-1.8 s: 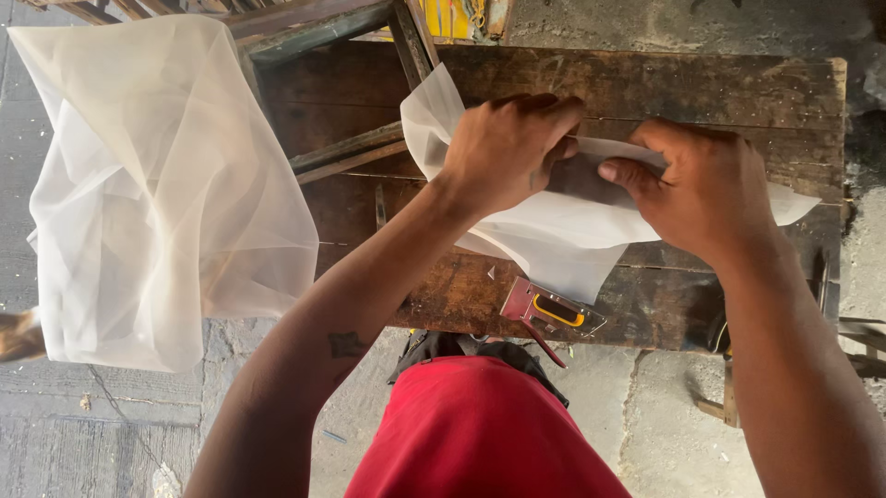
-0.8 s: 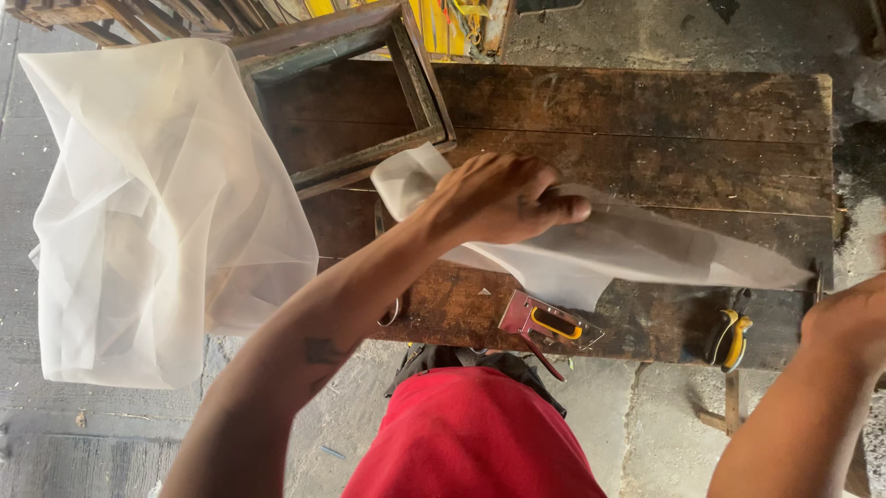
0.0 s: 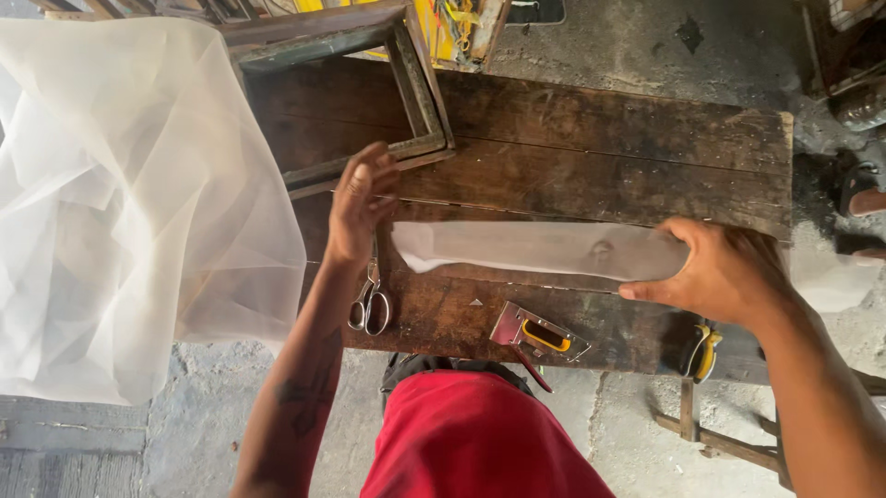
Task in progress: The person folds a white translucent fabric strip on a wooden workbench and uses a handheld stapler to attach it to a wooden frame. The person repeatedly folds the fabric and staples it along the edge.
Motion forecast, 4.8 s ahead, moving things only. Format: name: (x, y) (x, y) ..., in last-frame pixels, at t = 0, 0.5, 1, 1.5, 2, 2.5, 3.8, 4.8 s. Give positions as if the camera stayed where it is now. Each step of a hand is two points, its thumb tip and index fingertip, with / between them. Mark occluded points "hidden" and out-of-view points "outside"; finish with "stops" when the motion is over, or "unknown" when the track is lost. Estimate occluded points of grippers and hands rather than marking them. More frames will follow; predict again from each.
mesh-covered wooden frame: (595, 249) (587, 246) (591, 244) (576, 238) (568, 244) (582, 244) stops
left hand: (370, 171)/(391, 145) (551, 247)/(541, 176) (488, 237)/(477, 204) (481, 220)/(467, 211) (536, 241)/(537, 196) (568, 246)/(561, 228) (573, 235)/(564, 227) (576, 248)/(573, 219)
right hand: (628, 299)/(667, 239) (623, 277)/(646, 249) (626, 264)/(641, 237) (600, 249)/(609, 218) (576, 234)/(578, 228) (576, 235)/(576, 236) (583, 235)/(591, 232) (590, 225)/(593, 228)

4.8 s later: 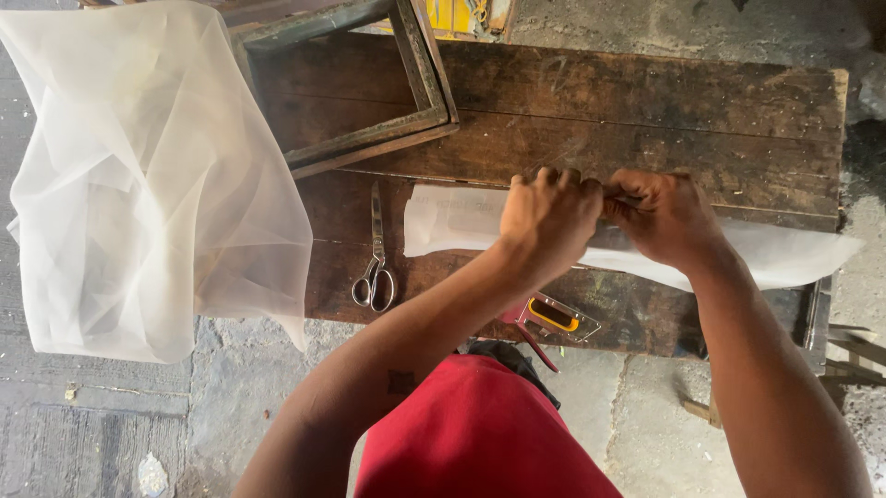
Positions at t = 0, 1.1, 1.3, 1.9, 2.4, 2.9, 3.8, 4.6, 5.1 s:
left hand: (583, 224)/(581, 194) (583, 212)/(569, 196) (585, 222)/(572, 205) (582, 219)/(586, 203) (588, 231)/(576, 213) (588, 220)/(577, 205) (585, 217)/(576, 205) (586, 218)/(591, 202) (578, 212)/(575, 202)
right hand: (602, 200)/(605, 203) (590, 203)/(595, 211) (597, 206)/(600, 209) (597, 209)/(596, 208) (598, 208)/(601, 210) (593, 210)/(594, 212) (593, 207)/(592, 212) (594, 227)/(599, 221) (598, 218)/(600, 216)

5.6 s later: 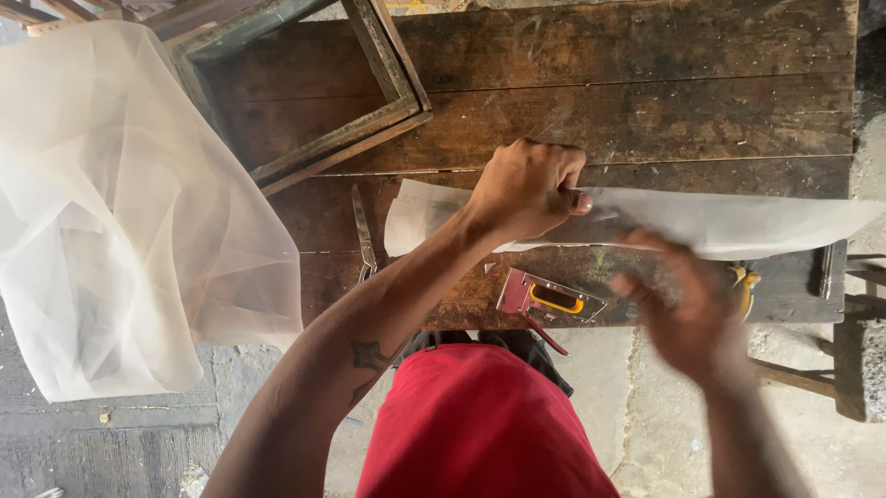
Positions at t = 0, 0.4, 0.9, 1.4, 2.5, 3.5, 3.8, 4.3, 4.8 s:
white translucent fabric strip: (612, 221) (611, 221) (614, 226) (612, 233) (615, 235) (601, 222) (592, 221) (575, 212) (570, 212)
red and yellow staple gun: (548, 297) (546, 301) (578, 353) (631, 312) (654, 312) (584, 300) (583, 290) (594, 292) (594, 292)
mesh-covered wooden frame: (579, 216) (579, 220) (575, 226) (574, 241) (584, 241) (569, 224) (564, 220) (563, 207) (559, 211)
left hand: (589, 200)/(555, 191) (590, 207)/(554, 193) (617, 211)/(578, 201) (637, 218)/(599, 205) (626, 210)/(609, 208) (585, 207)/(560, 197) (555, 204)/(563, 180) (547, 208)/(573, 166) (573, 188)/(589, 170)
right hand: (612, 276)/(626, 242) (518, 343)/(540, 291) (563, 352)/(567, 374) (604, 310)/(633, 349) (633, 308)/(660, 338) (555, 315)/(579, 298) (576, 304)/(590, 285) (736, 230)/(752, 217) (702, 249)/(713, 227)

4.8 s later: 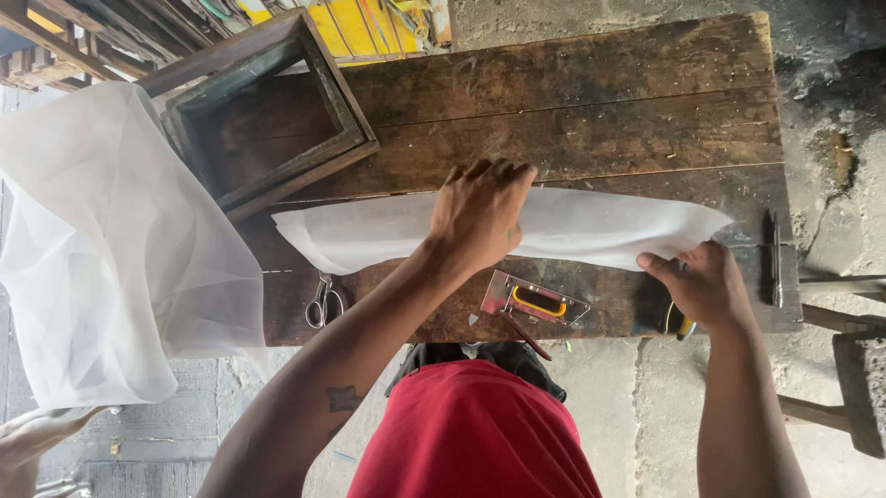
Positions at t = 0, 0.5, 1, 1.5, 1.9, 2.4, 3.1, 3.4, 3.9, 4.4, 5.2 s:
left hand: (503, 203)/(515, 185) (547, 209)/(535, 194) (545, 196)/(532, 191) (557, 214)/(533, 186) (557, 202)/(533, 193) (558, 193)/(529, 189) (552, 181)/(524, 187) (559, 187)/(531, 181) (597, 213)/(569, 189) (608, 218)/(580, 182) (596, 202)/(571, 193)
right hand: (642, 258)/(656, 239) (670, 234)/(673, 228) (620, 233)/(656, 180) (592, 204)/(602, 195) (595, 202)/(606, 193) (598, 194)/(610, 193) (596, 190)/(608, 187) stops

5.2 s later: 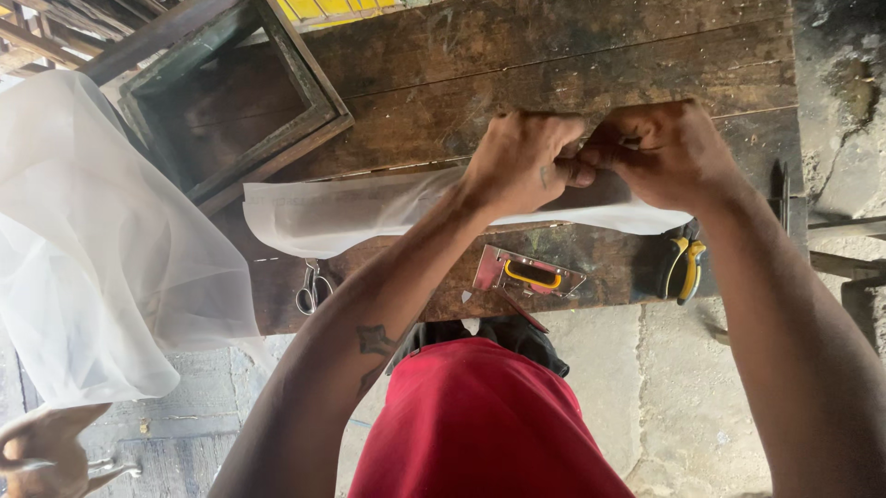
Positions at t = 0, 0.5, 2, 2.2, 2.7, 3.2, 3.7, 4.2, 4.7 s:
white translucent fabric strip: (485, 198) (479, 205) (505, 215) (507, 215) (508, 221) (519, 227) (523, 233) (509, 225) (489, 219)
red and yellow staple gun: (523, 275) (523, 275) (519, 273) (520, 277) (515, 294) (661, 287) (674, 289) (633, 329) (600, 386)
mesh-covered wooden frame: (471, 198) (465, 205) (481, 217) (482, 218) (483, 224) (499, 233) (506, 240) (493, 230) (463, 224)
left hand: (588, 167)/(561, 158) (589, 178)/(554, 164) (628, 190)/(587, 176) (630, 189)/(590, 173) (640, 192)/(600, 179) (658, 199)/(617, 182) (665, 199)/(627, 183) (649, 194)/(612, 176) (582, 224)/(560, 184)
right hand: (588, 150)/(594, 150) (634, 136)/(639, 111) (510, 287)/(515, 240) (512, 296)/(515, 253) (522, 307)/(536, 283) (649, 299)/(670, 311) (659, 291)/(677, 314) (603, 338)/(625, 338) (586, 375)/(589, 383)

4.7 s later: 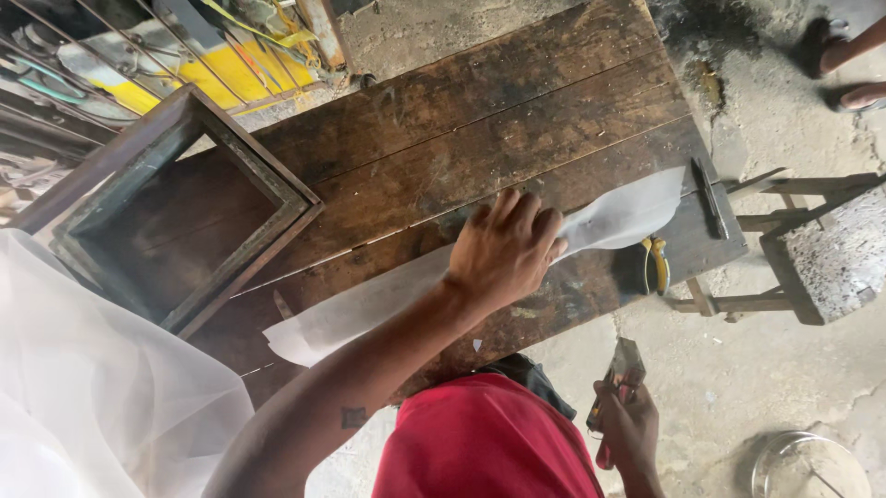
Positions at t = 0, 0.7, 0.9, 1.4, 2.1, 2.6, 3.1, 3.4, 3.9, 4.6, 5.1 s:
white translucent fabric strip: (485, 267) (488, 266) (488, 265) (489, 276) (498, 279) (506, 286) (507, 286) (508, 284) (507, 286) (522, 287) (508, 280)
red and yellow staple gun: (619, 390) (608, 404) (611, 404) (640, 367) (622, 318) (603, 320) (611, 317) (606, 333) (605, 327) (593, 330) (612, 397)
mesh-covered wooden frame: (461, 278) (463, 279) (463, 279) (465, 285) (476, 294) (482, 300) (488, 301) (489, 299) (488, 302) (502, 307) (486, 290)
left hand: (570, 250)/(540, 220) (557, 237)/(513, 252) (560, 240)/(512, 252) (566, 238)/(521, 251) (582, 231)/(551, 253) (593, 235)/(565, 255) (593, 234)/(568, 252) (601, 232)/(572, 252) (602, 232)/(578, 249) (613, 235)/(590, 251) (599, 232)/(565, 249)
right hand: (600, 383)/(603, 389) (589, 403)/(596, 409) (590, 405)/(595, 406) (615, 384)/(636, 421) (589, 324)/(622, 355) (565, 333)/(601, 363) (589, 319)/(617, 351) (584, 340)/(605, 364) (582, 326)/(608, 356) (564, 326)/(586, 366) (600, 396)/(607, 422)

